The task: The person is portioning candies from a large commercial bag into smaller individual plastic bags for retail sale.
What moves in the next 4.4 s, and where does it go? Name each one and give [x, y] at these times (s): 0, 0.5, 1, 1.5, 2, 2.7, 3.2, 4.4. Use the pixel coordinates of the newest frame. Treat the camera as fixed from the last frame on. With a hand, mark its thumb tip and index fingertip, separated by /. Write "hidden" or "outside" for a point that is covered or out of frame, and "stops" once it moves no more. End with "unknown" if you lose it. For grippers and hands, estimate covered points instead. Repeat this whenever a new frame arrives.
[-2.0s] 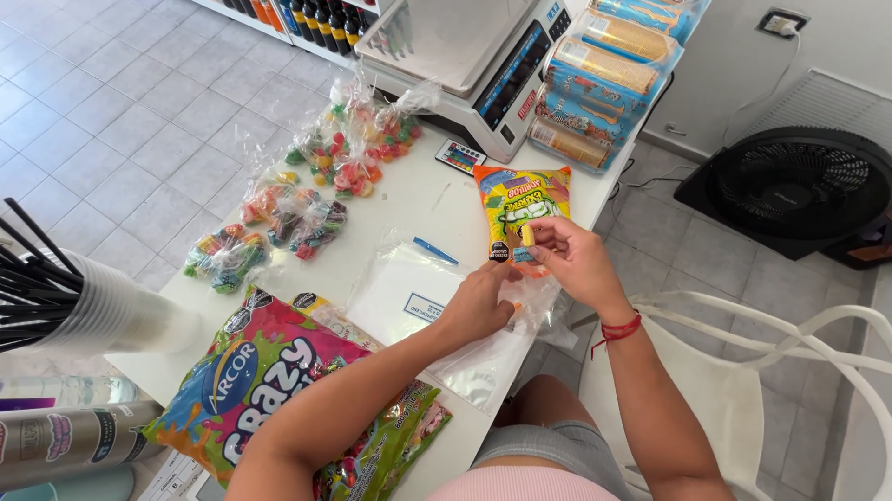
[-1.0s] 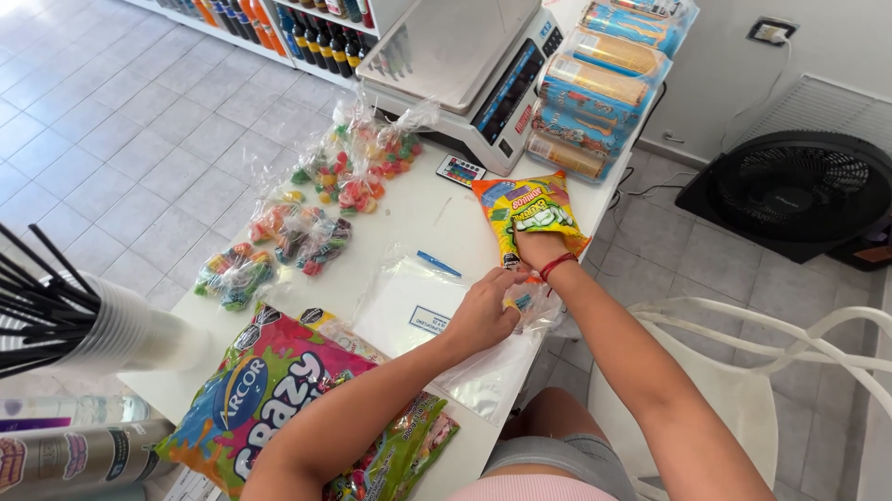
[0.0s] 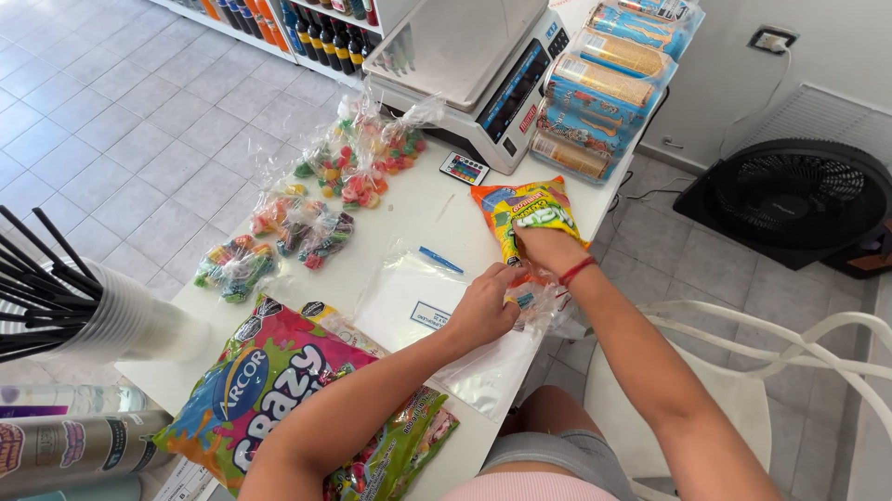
orange and green candy pieces: hidden [546, 243] [528, 273] [521, 277] [527, 290] hidden hidden hidden
right hand: [531, 239]/[516, 234] [547, 258]/[546, 232] [531, 283]/[523, 266] [526, 287]/[522, 276] [562, 257]/[550, 256] [548, 256]/[546, 257] [549, 259]/[544, 253] [535, 262]/[531, 269]

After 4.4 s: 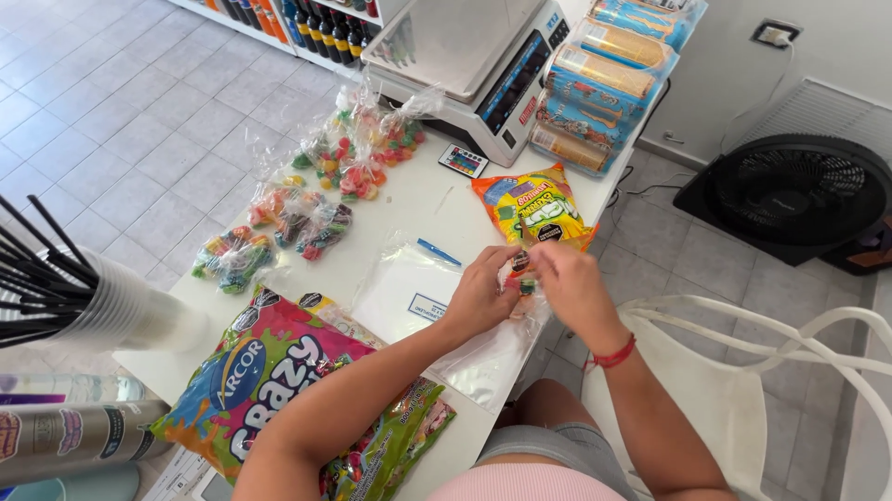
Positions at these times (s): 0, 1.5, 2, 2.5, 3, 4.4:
small clear bag of block candies: [525, 292] [526, 286] [527, 289] [528, 293] [528, 294] [537, 242]
yellow and orange candy bag: [534, 210] [534, 210] [537, 208] [534, 205] [527, 207] [571, 231]
left hand: [512, 286]/[519, 248] [510, 289]/[521, 249] [508, 289]/[523, 252] [510, 293]/[526, 254] [508, 290]/[520, 251] [529, 303]/[551, 240]
right hand: [531, 255]/[527, 261] [543, 245]/[545, 229] [540, 243]/[534, 243] [525, 201]/[536, 216] [535, 239]/[526, 227] [546, 210]/[552, 207]

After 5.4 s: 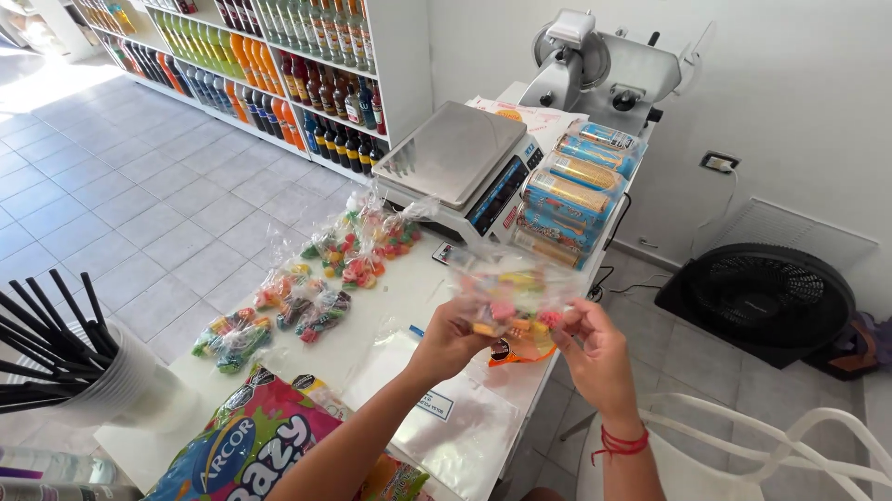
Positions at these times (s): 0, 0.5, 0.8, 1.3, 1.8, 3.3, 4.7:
small clear bag of block candies: [516, 298] [519, 298] [523, 310] [519, 317] [525, 315] [486, 352] [472, 411]
left hand: [505, 331]/[512, 316] [512, 341]/[515, 316] [506, 332]/[525, 303] [513, 344]/[517, 326] [506, 338]/[507, 326] [442, 311]/[437, 270] [483, 353]/[466, 333]
right hand: [555, 331]/[563, 304] [561, 336]/[558, 317] [579, 338]/[576, 322] [541, 353]/[550, 326] [532, 343]/[527, 322] [505, 358]/[509, 361] [467, 412]/[427, 400]

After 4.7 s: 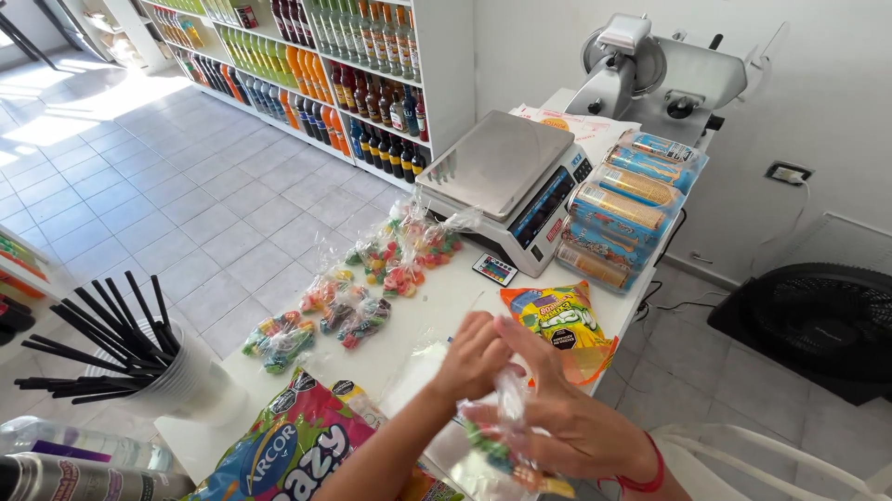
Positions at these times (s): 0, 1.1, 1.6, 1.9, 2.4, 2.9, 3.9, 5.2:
small clear bag of block candies: [513, 434] [560, 397] [560, 424] [552, 403] [541, 406] [530, 406] [537, 366] [519, 356]
left hand: [527, 373]/[509, 350] [525, 350]/[539, 355] [533, 384]/[549, 379] [528, 386]/[524, 365] [540, 380]/[536, 377] [544, 358]/[526, 387] [539, 345]/[528, 341] [524, 332]/[526, 354]
right hand: [510, 436]/[468, 420] [545, 366]/[579, 310] [524, 389]/[524, 391] [537, 362]/[537, 352] [536, 335]/[540, 334] [550, 324]/[540, 320] [567, 324]/[561, 341] [531, 326]/[525, 342]

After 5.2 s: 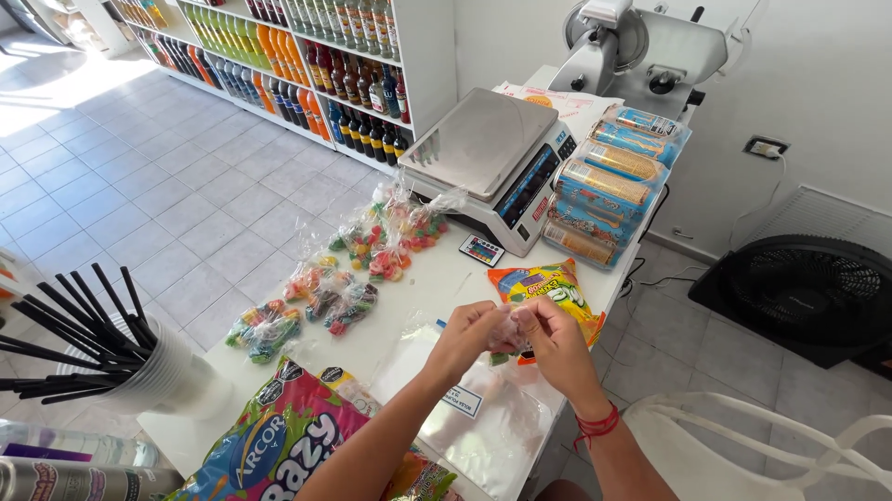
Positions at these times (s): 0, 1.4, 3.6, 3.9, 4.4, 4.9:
small clear bag of block candies: [507, 338] [517, 314] [290, 340] [299, 353] [282, 337] [244, 342]
left hand: [512, 313]/[514, 336] [526, 338]/[511, 299] [282, 341]/[269, 354] [296, 357]/[284, 361] [278, 336]/[282, 319] [236, 341]/[246, 340]
right hand: [519, 307]/[513, 324] [534, 326]/[539, 302] [553, 464]/[534, 449] [545, 448]/[528, 443] [535, 437]/[520, 429] [329, 347]/[289, 321]

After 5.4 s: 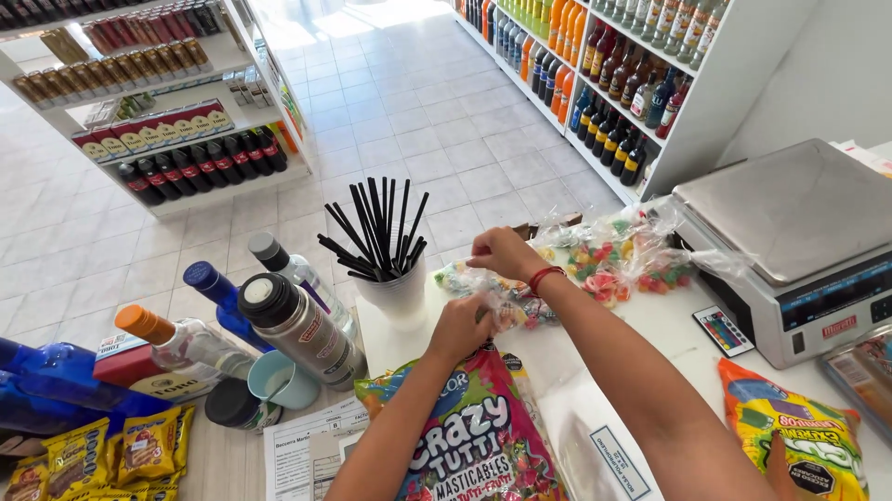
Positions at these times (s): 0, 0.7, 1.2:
left hand: [491, 312]/[489, 315] [486, 321]/[451, 292] [488, 312]/[450, 266]
right hand: [470, 267]/[477, 265] [504, 262]/[498, 259] [478, 263]/[446, 259]

